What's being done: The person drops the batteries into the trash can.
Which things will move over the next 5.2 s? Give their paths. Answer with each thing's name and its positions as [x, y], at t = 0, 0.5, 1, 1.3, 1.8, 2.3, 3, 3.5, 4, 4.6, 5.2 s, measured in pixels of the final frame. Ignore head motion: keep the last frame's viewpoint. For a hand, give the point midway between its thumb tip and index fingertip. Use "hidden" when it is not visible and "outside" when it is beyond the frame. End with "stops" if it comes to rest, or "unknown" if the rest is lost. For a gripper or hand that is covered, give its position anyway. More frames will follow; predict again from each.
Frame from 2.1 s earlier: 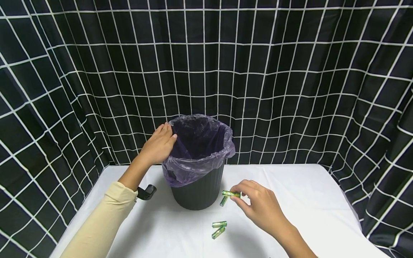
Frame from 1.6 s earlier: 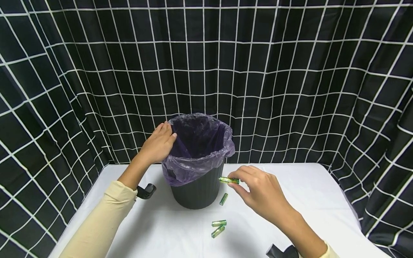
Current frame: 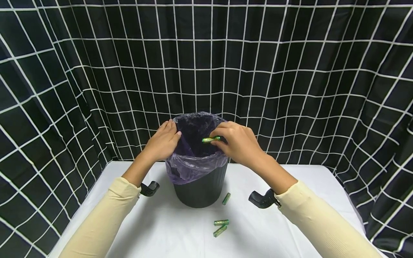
right hand: [220, 140] [218, 135] [222, 141] [225, 145] [230, 157] [234, 173] [230, 202] [230, 208] [231, 211] [232, 213] [233, 215]

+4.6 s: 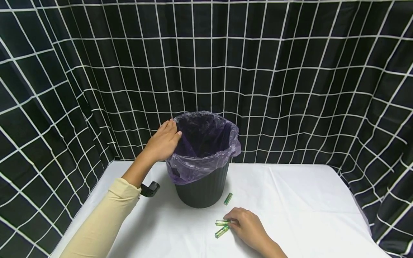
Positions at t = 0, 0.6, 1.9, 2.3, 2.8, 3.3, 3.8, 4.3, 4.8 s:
green AA battery: [223, 223] [224, 224] [222, 213] [224, 208] [224, 202] [219, 181] [215, 161] [209, 147] [205, 143]
right hand: [233, 214] [234, 216] [233, 206] [236, 201] [236, 195] [232, 174] [229, 158] [223, 144] [218, 139]

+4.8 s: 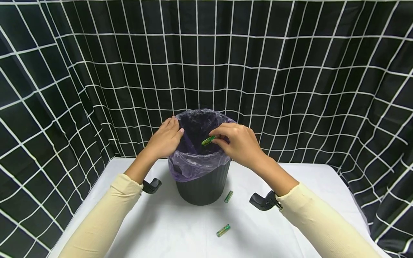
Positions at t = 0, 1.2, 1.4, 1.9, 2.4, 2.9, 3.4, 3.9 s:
right hand: [221, 138] [224, 148] [225, 153] [230, 169] [234, 184] [235, 196] [231, 201] [228, 206]

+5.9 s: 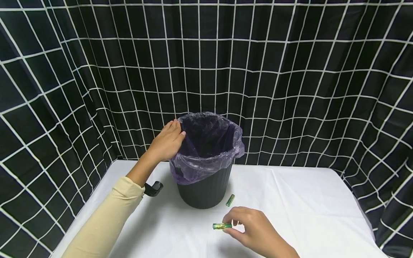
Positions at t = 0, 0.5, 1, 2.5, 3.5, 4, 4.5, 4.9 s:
green AA battery: [223, 226] [225, 213] [227, 192] [219, 153] [211, 143] hidden hidden hidden
right hand: [231, 219] [233, 205] [235, 187] [230, 152] [221, 143] [221, 140] [229, 144] [236, 152]

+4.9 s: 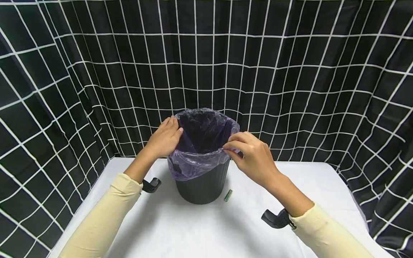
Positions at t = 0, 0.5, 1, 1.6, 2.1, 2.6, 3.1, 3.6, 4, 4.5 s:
green AA battery: [228, 195] [228, 195] [228, 195] [228, 195] [228, 195] [227, 197] [230, 203] [233, 205] [233, 202] [228, 199]
right hand: [233, 148] [237, 160] [240, 170] [240, 181] [237, 187] [236, 191] [237, 197] [239, 198] [239, 196] [235, 193]

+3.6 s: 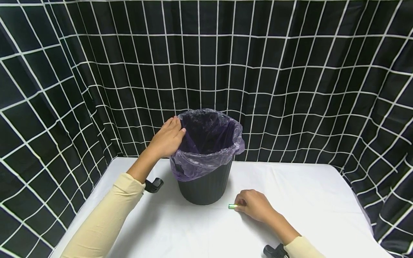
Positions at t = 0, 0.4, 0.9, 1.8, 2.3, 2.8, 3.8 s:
green AA battery: [235, 206] [235, 203] [231, 200] [225, 186] [224, 166] [218, 149] hidden
right hand: [241, 200] [242, 197] [237, 195] [233, 180] [232, 163] [227, 148] unknown

